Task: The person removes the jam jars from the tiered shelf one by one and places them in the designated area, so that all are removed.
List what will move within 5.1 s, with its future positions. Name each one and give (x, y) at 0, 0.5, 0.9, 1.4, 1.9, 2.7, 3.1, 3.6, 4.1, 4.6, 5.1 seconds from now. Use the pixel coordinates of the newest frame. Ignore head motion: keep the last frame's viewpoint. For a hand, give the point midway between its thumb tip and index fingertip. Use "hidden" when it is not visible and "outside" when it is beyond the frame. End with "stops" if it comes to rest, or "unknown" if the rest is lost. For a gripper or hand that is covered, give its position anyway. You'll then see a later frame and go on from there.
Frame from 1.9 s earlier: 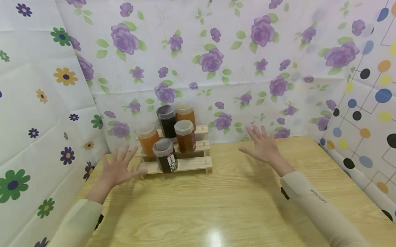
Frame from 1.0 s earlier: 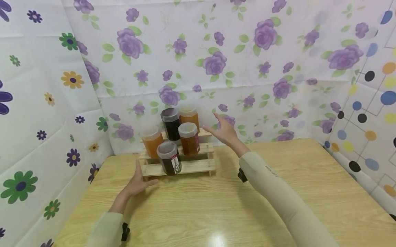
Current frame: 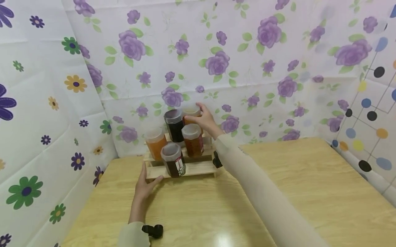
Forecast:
golden yellow jam jar: (192, 117) (192, 118) (193, 117) (193, 120) (206, 123) (241, 123) (255, 130) (259, 141) stops
right hand: (189, 110) (190, 111) (191, 111) (190, 113) (204, 112) (240, 112) (254, 119) (258, 132) stops

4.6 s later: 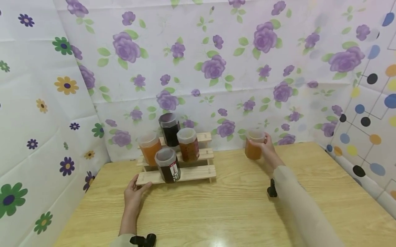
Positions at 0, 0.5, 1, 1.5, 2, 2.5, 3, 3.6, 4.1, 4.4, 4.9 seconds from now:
dark purple jam jar: (170, 129) (170, 129) (170, 129) (170, 129) (170, 129) (169, 129) (169, 129) (170, 129) (177, 126) (179, 125) (179, 121)
right hand: (253, 135) (254, 135) (251, 124) (223, 116) (181, 110) (167, 115) (164, 120) (167, 118) (174, 116) (175, 115) (176, 111)

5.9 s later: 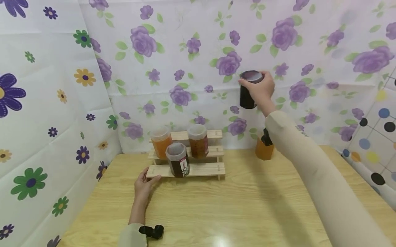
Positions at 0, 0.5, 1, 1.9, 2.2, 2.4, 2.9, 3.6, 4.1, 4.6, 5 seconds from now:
dark purple jam jar: (250, 89) (283, 101) (290, 121) (289, 144) stops
right hand: (245, 78) (278, 88) (288, 108) (287, 133) (286, 133) (285, 133) (285, 131) (274, 119) (239, 126) (203, 132) (195, 132)

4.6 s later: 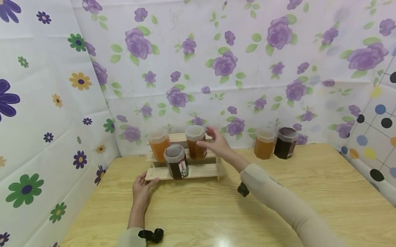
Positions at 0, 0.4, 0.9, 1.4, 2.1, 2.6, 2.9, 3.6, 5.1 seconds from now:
amber brown jam jar: (196, 142) (196, 142) (198, 143) (204, 143) (216, 144) (233, 143) (250, 144) (269, 156) (270, 155)
right hand: (201, 133) (193, 133) (193, 136) (199, 136) (211, 136) (229, 135) (245, 135) (266, 146) (269, 139)

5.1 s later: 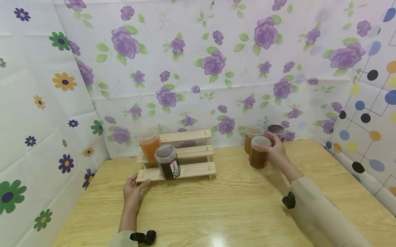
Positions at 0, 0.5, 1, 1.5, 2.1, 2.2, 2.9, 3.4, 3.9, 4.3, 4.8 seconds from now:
right hand: (258, 137) (253, 124) (224, 125) (186, 133) (150, 132) (149, 132) (147, 132) (146, 135) (144, 135) (145, 134) (151, 126)

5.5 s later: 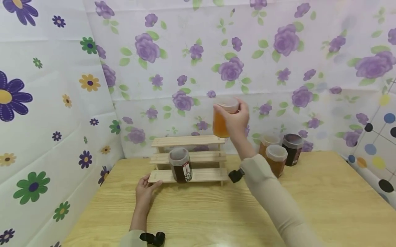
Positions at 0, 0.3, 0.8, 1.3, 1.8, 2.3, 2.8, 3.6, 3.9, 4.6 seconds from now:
bright orange jam jar: (225, 119) (250, 125) (283, 138) (304, 147) (312, 153) (301, 164) stops
right hand: (220, 101) (246, 107) (278, 121) (300, 132) (308, 139) (297, 150) (296, 150) (302, 140) (291, 137) (231, 142)

